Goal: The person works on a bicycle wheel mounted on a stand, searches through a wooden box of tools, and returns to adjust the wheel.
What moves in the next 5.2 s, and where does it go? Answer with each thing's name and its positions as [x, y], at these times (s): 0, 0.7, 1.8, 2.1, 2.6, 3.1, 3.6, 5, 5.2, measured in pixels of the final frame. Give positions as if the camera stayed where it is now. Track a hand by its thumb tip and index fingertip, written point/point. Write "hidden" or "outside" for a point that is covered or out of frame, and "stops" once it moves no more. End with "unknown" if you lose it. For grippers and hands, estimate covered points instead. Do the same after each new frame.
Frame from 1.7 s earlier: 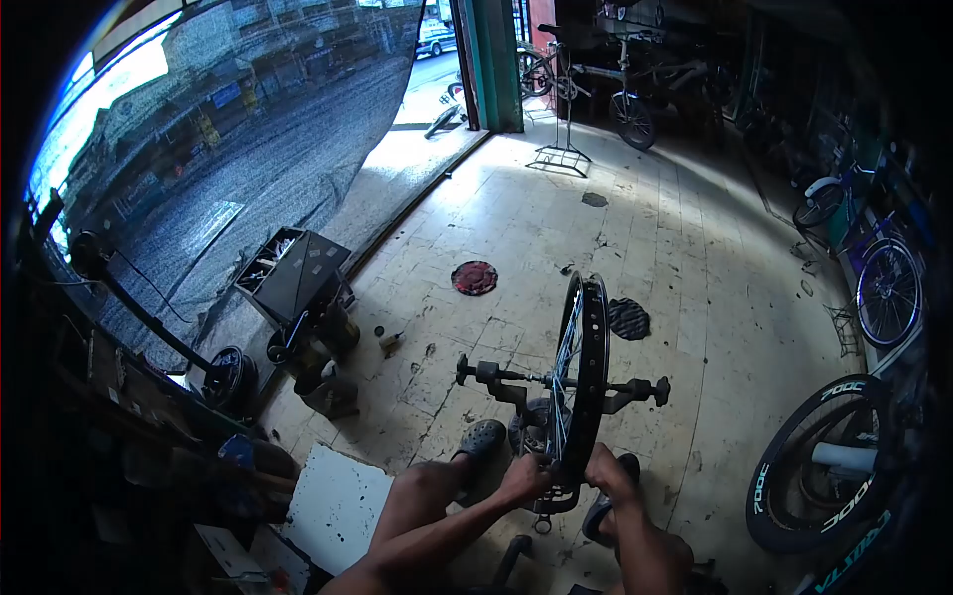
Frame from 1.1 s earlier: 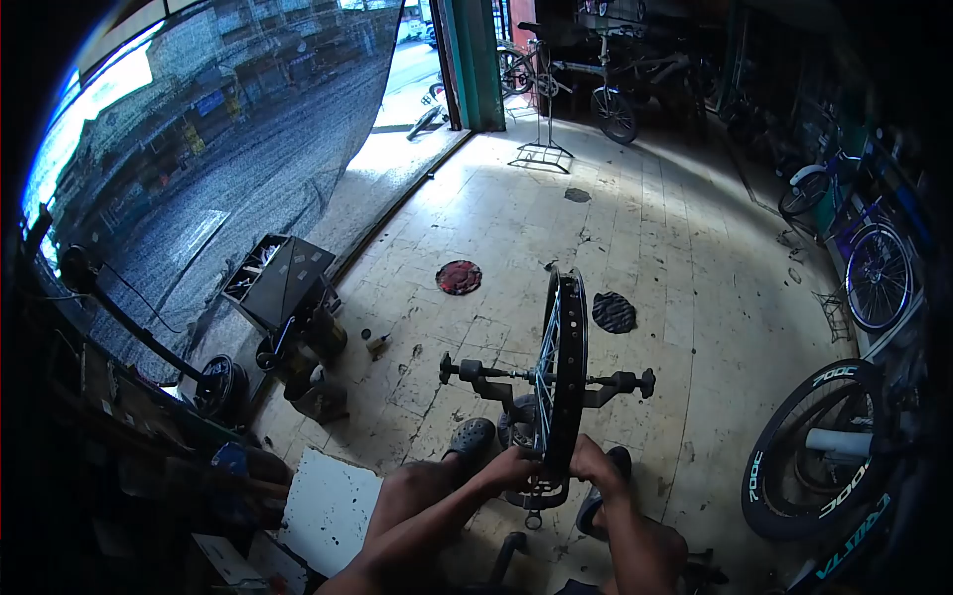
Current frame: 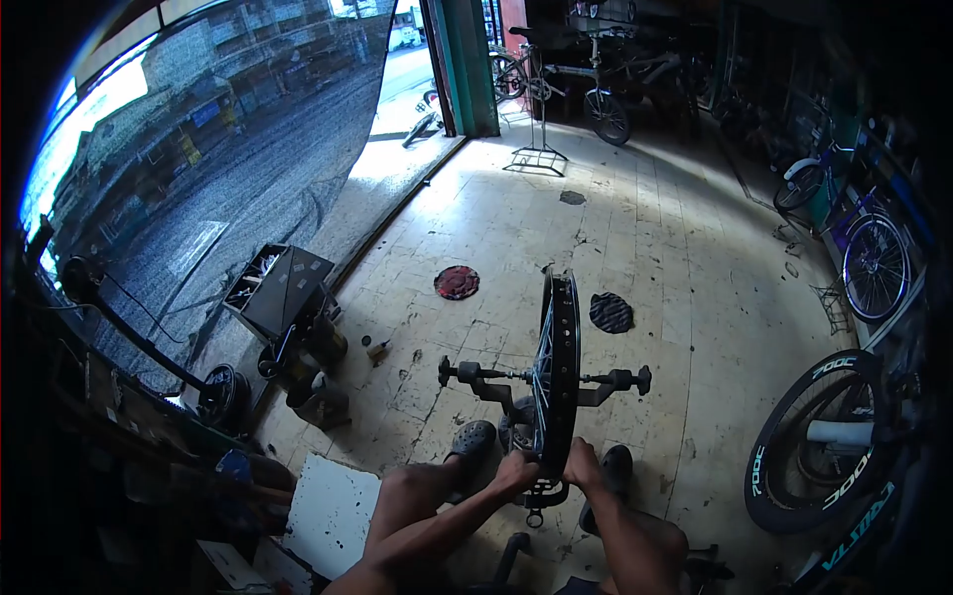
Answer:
black spoked wheel rim: [555, 376] [552, 379] [559, 381] [559, 381] [555, 385] [541, 384] [553, 386] [564, 396] [567, 400]
small metal spoke wrench: hidden hidden hidden hidden hidden [553, 460] hidden [591, 434] [596, 434]
left hand: [539, 468]/[532, 464] [544, 459]/[539, 467] [532, 464]/[544, 454] [534, 465]/[543, 456] [546, 466]/[539, 469] [544, 467]/[536, 474] [544, 466]/[546, 462] [517, 432]/[523, 424] [515, 420]/[524, 408]
right hand: [551, 462]/[555, 456] [561, 459]/[558, 455] [553, 463]/[554, 463] [555, 466]/[554, 464] [551, 466]/[552, 461] [556, 461]/[551, 457] [546, 462]/[546, 459] [590, 440]/[586, 434] [597, 434]/[592, 429]

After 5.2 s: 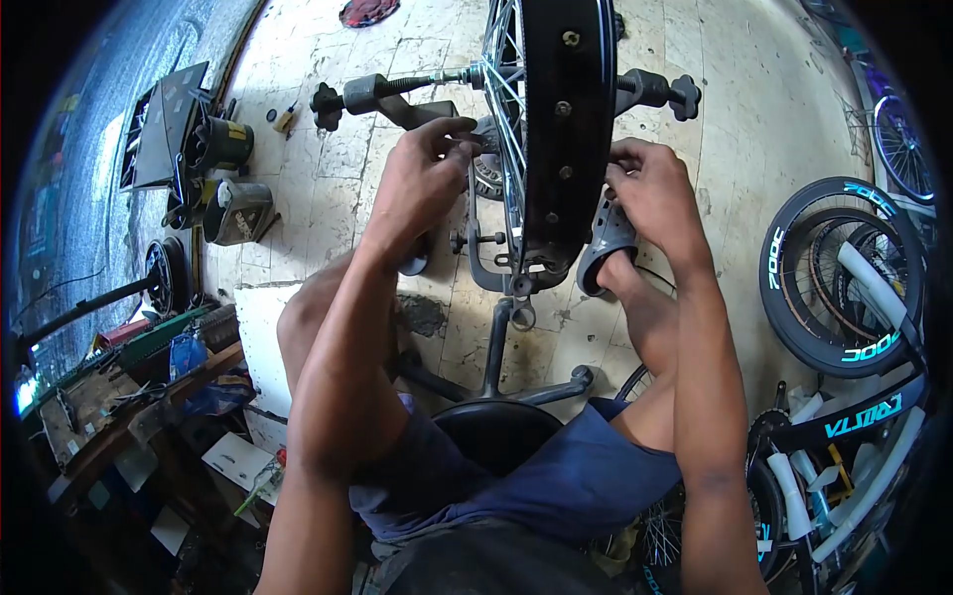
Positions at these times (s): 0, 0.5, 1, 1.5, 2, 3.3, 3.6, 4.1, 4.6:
black spoked wheel rim: [554, 112] [569, 109] [569, 108] [562, 101] [562, 100] [478, 100] [477, 93] [481, 86] [498, 85]
small metal spoke wrench: [612, 173] hidden hidden hidden hidden [560, 197] [553, 210] [532, 209] [538, 212]
left hand: [459, 155]/[474, 130] [469, 162]/[486, 118] [486, 151]/[485, 118] [491, 112]/[488, 115] [483, 103]/[485, 121] [506, 177]/[509, 152] [520, 220]/[524, 194] [518, 222]/[522, 218] [532, 216]/[531, 221]
right hand: [614, 174]/[603, 164] [612, 170]/[600, 163] [607, 171]/[596, 167] [606, 172]/[594, 169] [604, 176]/[592, 171] [574, 210]/[570, 203] [575, 215]/[568, 210] [540, 222]/[540, 218] [534, 225]/[536, 223]

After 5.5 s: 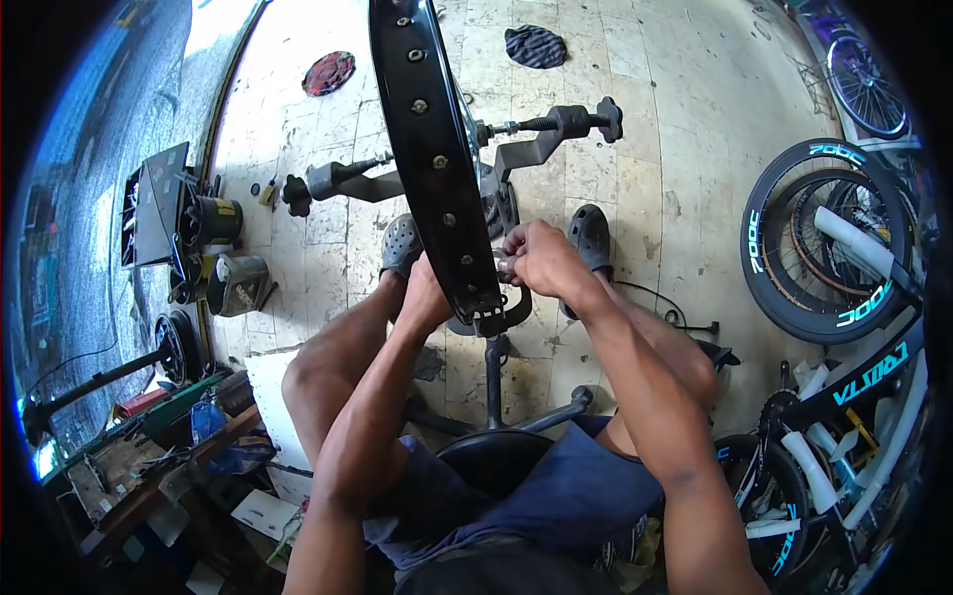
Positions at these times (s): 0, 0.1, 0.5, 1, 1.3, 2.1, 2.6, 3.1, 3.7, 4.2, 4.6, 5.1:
black spoked wheel rim: [441, 156] [440, 156] [442, 154] [460, 157] [454, 153] [439, 151] [466, 154] [468, 154] [468, 161] [473, 154] [477, 166] [472, 166]
small metal spoke wrench: [505, 262] [503, 263] hidden hidden hidden [501, 234] hidden hidden hidden hidden hidden hidden
left hand: [474, 266]/[471, 269] [470, 260]/[469, 264] [484, 265]/[481, 270] [478, 275]/[473, 271] [477, 265]/[474, 274] [487, 272]/[492, 257] [487, 267]/[482, 274] [491, 267]/[488, 277] [498, 275]/[486, 284] [485, 274]/[483, 265] [482, 276]/[485, 273] [436, 222]/[443, 242]
right hand: [506, 264]/[507, 263] [499, 269]/[499, 268] [488, 272]/[490, 266] [490, 272]/[493, 261] [489, 270]/[495, 259] [506, 239]/[506, 237] [500, 282]/[497, 264] [502, 268]/[507, 264] [503, 263]/[495, 257] [532, 234]/[518, 224] stops

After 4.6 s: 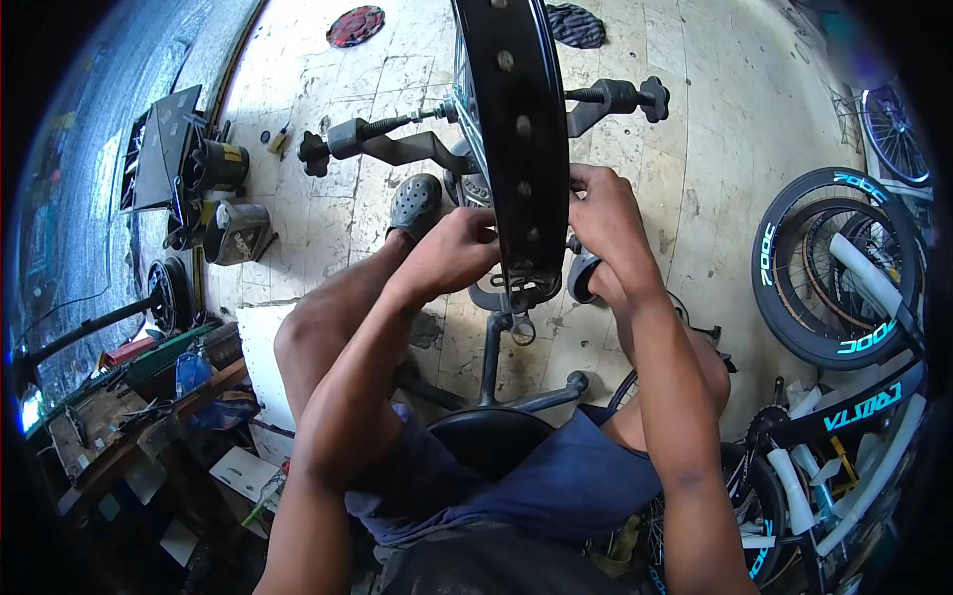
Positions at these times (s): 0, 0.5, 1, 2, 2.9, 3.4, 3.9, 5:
black spoked wheel rim: [515, 128] [514, 125] [514, 121] [515, 110] [527, 129] [531, 118] stops
left hand: [508, 243]/[509, 241] [466, 179]/[471, 201] [469, 179]/[471, 200] [475, 183]/[469, 180] [487, 181]/[481, 177] [458, 146]/[457, 195] [458, 157]/[452, 189] [466, 162]/[473, 151]
right hand: [566, 198]/[555, 186] [561, 203]/[552, 192] [578, 234]/[577, 235] [525, 291]/[519, 296] [514, 319]/[519, 315] [522, 305]/[523, 305] [521, 309]/[519, 310] [513, 306]/[515, 306]

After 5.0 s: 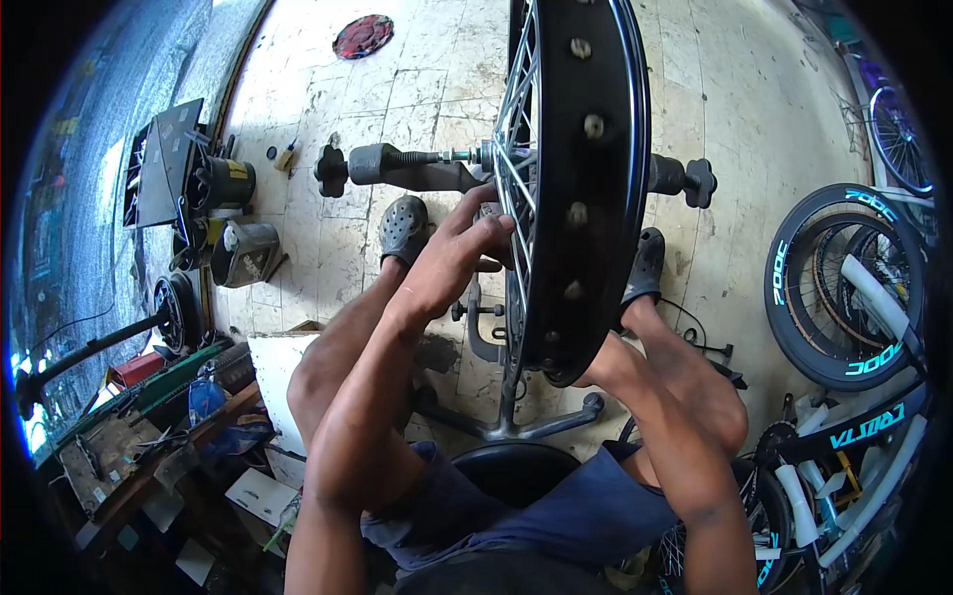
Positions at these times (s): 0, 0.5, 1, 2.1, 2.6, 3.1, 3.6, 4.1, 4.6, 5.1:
black spoked wheel rim: [573, 171] [566, 171] [549, 172] [540, 165] [543, 168] [537, 170] [545, 174] [548, 177] [563, 176] [568, 178]
left hand: [509, 221]/[510, 199] [504, 225]/[510, 189] [508, 302]/[503, 298] [520, 309]/[515, 310] [530, 304]/[522, 307] [519, 293]/[513, 297] [524, 292]/[520, 296] [526, 300]/[521, 301] [490, 244]/[498, 222] [505, 235]/[501, 195]
right hand: [542, 350]/[543, 347] [582, 338]/[578, 330] [561, 304]/[553, 292] [537, 304]/[538, 296] [555, 297]/[557, 286] [543, 303]/[543, 296] [540, 298]/[536, 289] [545, 281]/[537, 271] [581, 261]/[574, 252] [583, 258]/[579, 246]

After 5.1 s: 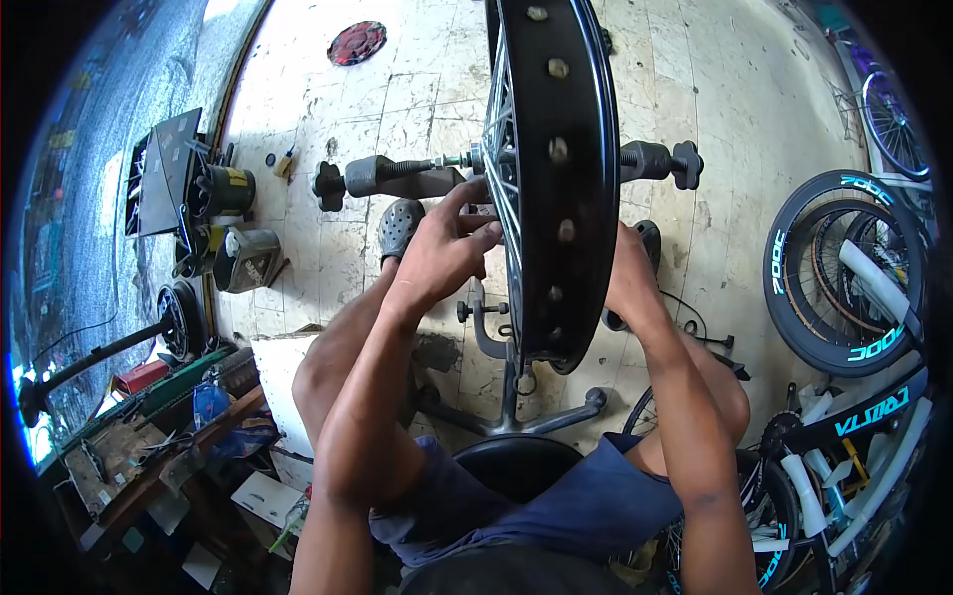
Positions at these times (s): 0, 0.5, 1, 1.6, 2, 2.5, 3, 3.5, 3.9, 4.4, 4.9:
black spoked wheel rim: [554, 170] [553, 168] [553, 163] [553, 162] [552, 147] [531, 160] [528, 214] [549, 330] [538, 303] [534, 308] [539, 296]
small metal spoke wrench: hidden hidden hidden hidden hidden hidden [682, 413] [629, 457] [621, 449] [608, 446] [605, 436]
left hand: [495, 227]/[490, 189] [468, 182]/[484, 211] [464, 182]/[476, 212] [534, 237]/[515, 216] [530, 211]/[527, 210] [508, 192]/[509, 226] [492, 319]/[495, 270] [549, 426]/[513, 378] [542, 407]/[497, 354] [547, 410]/[491, 356] [545, 402]/[465, 357]
right hand: [573, 248]/[570, 236] [567, 255]/[568, 242] [565, 256]/[564, 242] [561, 261]/[559, 249] [571, 272]/[565, 240] [531, 363]/[525, 303] [683, 421]/[679, 408] [624, 469]/[633, 444] [619, 461]/[630, 436] [596, 460]/[608, 436] [601, 444]/[612, 429]

